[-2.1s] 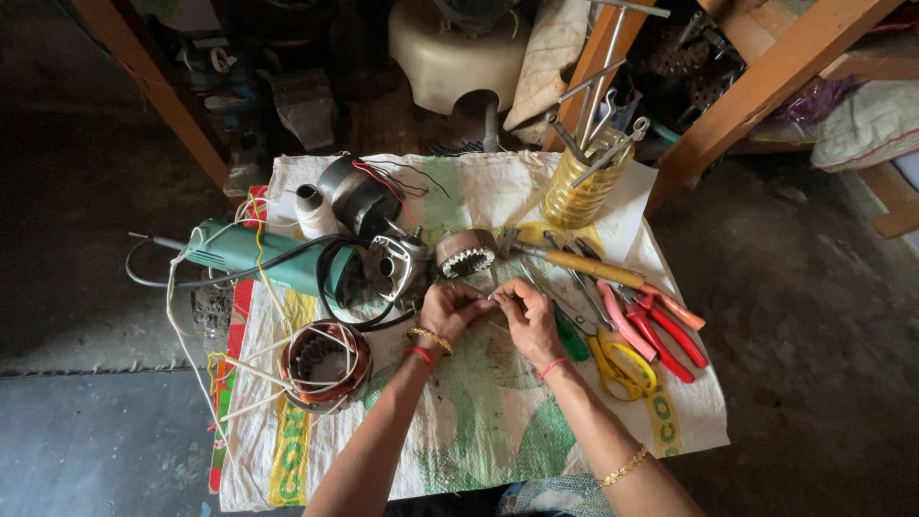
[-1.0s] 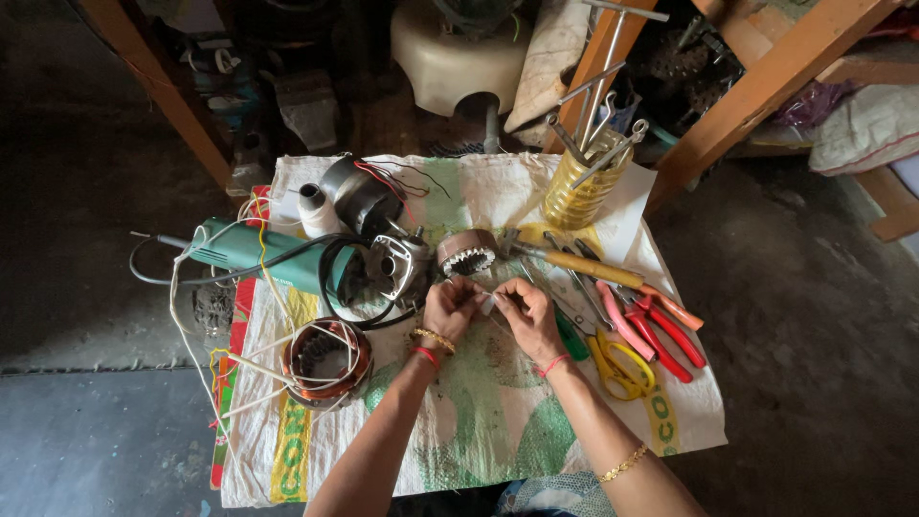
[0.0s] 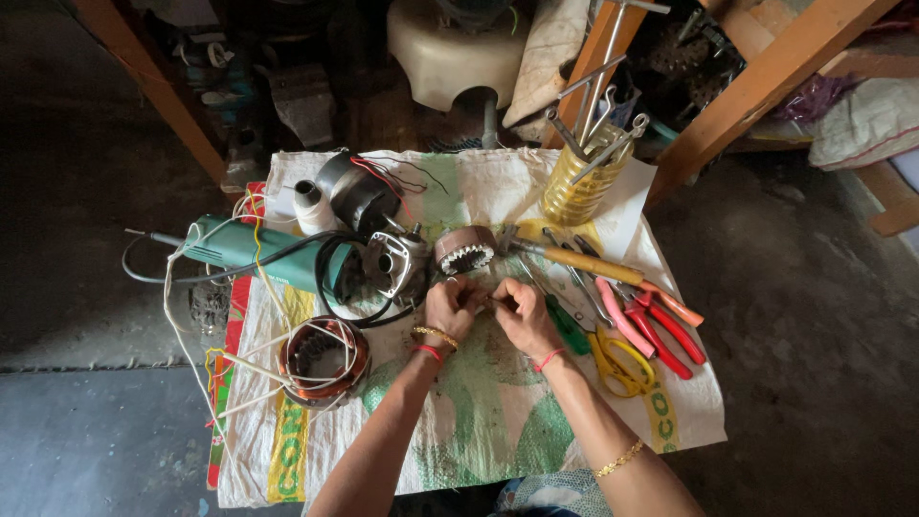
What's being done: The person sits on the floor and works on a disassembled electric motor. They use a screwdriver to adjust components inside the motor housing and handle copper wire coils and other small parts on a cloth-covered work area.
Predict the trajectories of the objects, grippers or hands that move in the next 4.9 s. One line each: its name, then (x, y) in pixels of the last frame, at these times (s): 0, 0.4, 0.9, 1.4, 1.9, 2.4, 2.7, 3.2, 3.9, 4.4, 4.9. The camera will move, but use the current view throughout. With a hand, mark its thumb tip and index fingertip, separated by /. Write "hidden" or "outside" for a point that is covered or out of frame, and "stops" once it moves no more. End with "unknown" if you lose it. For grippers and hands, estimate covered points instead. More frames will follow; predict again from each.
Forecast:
small white insulation paper piece: (485, 299) (486, 297) (488, 301) (490, 306) (493, 310) hidden hidden hidden (500, 312) (501, 315) (496, 309)
yellow-handled scissors: (602, 345) (602, 345) (602, 345) (602, 345) (609, 356) (594, 344) (590, 344) (580, 363) (581, 323) stops
green-handled screwdriver: (556, 314) (556, 314) (556, 314) (556, 314) (561, 330) (565, 343) (567, 350) (581, 350) (579, 315) stops
left hand: (478, 294)/(477, 291) (476, 296)/(475, 289) (474, 297)/(473, 289) (471, 283)/(467, 285) (485, 311)/(480, 304) (485, 340)/(494, 317) (484, 331)/(484, 312) (488, 334)/(492, 312) stops
right hand: (495, 304)/(501, 305) (493, 304)/(498, 303) (498, 306)/(496, 302) (505, 332)/(496, 308) (548, 294)/(539, 278) (552, 301)/(547, 291) (544, 309)/(548, 303) (523, 331)/(526, 315) (531, 319)/(522, 312) (530, 320)/(520, 314) (522, 321)/(519, 313)

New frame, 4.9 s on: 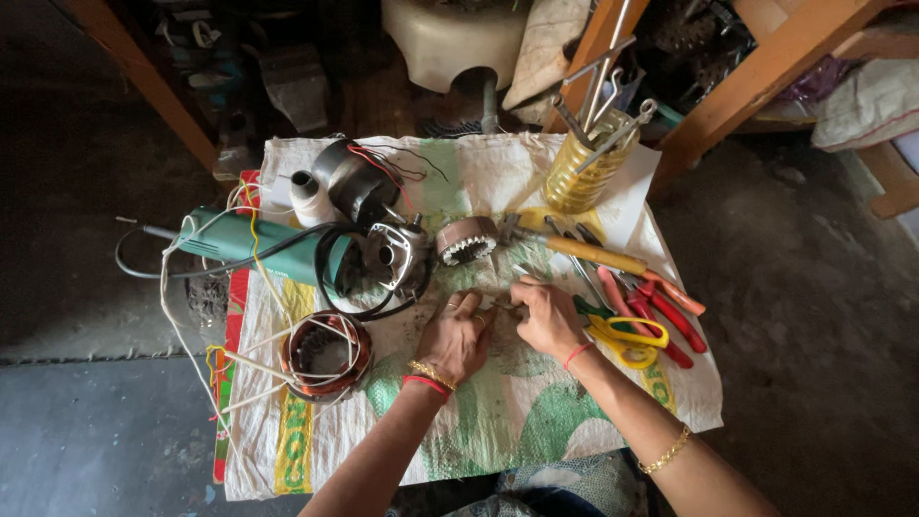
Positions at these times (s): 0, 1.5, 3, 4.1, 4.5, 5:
small white insulation paper piece: (497, 300) (496, 303) (492, 303) (477, 300) (484, 286) (495, 283)
left hand: (488, 327)/(495, 308) (477, 330)/(479, 265) (481, 323)/(472, 263) (462, 323)/(460, 271) (467, 299)/(470, 264) (491, 288)/(489, 283)
right hand: (523, 312)/(520, 304) (528, 316)/(515, 312) (525, 323)/(510, 303) (503, 312)/(497, 298) (508, 307)/(502, 271) (503, 286)/(502, 282)

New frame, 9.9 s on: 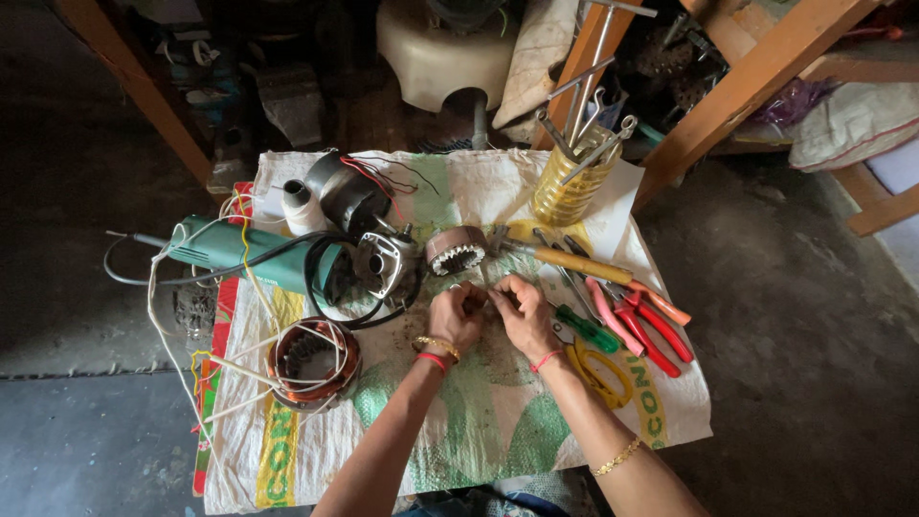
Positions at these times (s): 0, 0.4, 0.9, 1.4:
left hand: (478, 309)/(482, 296) (474, 292)/(476, 288) stops

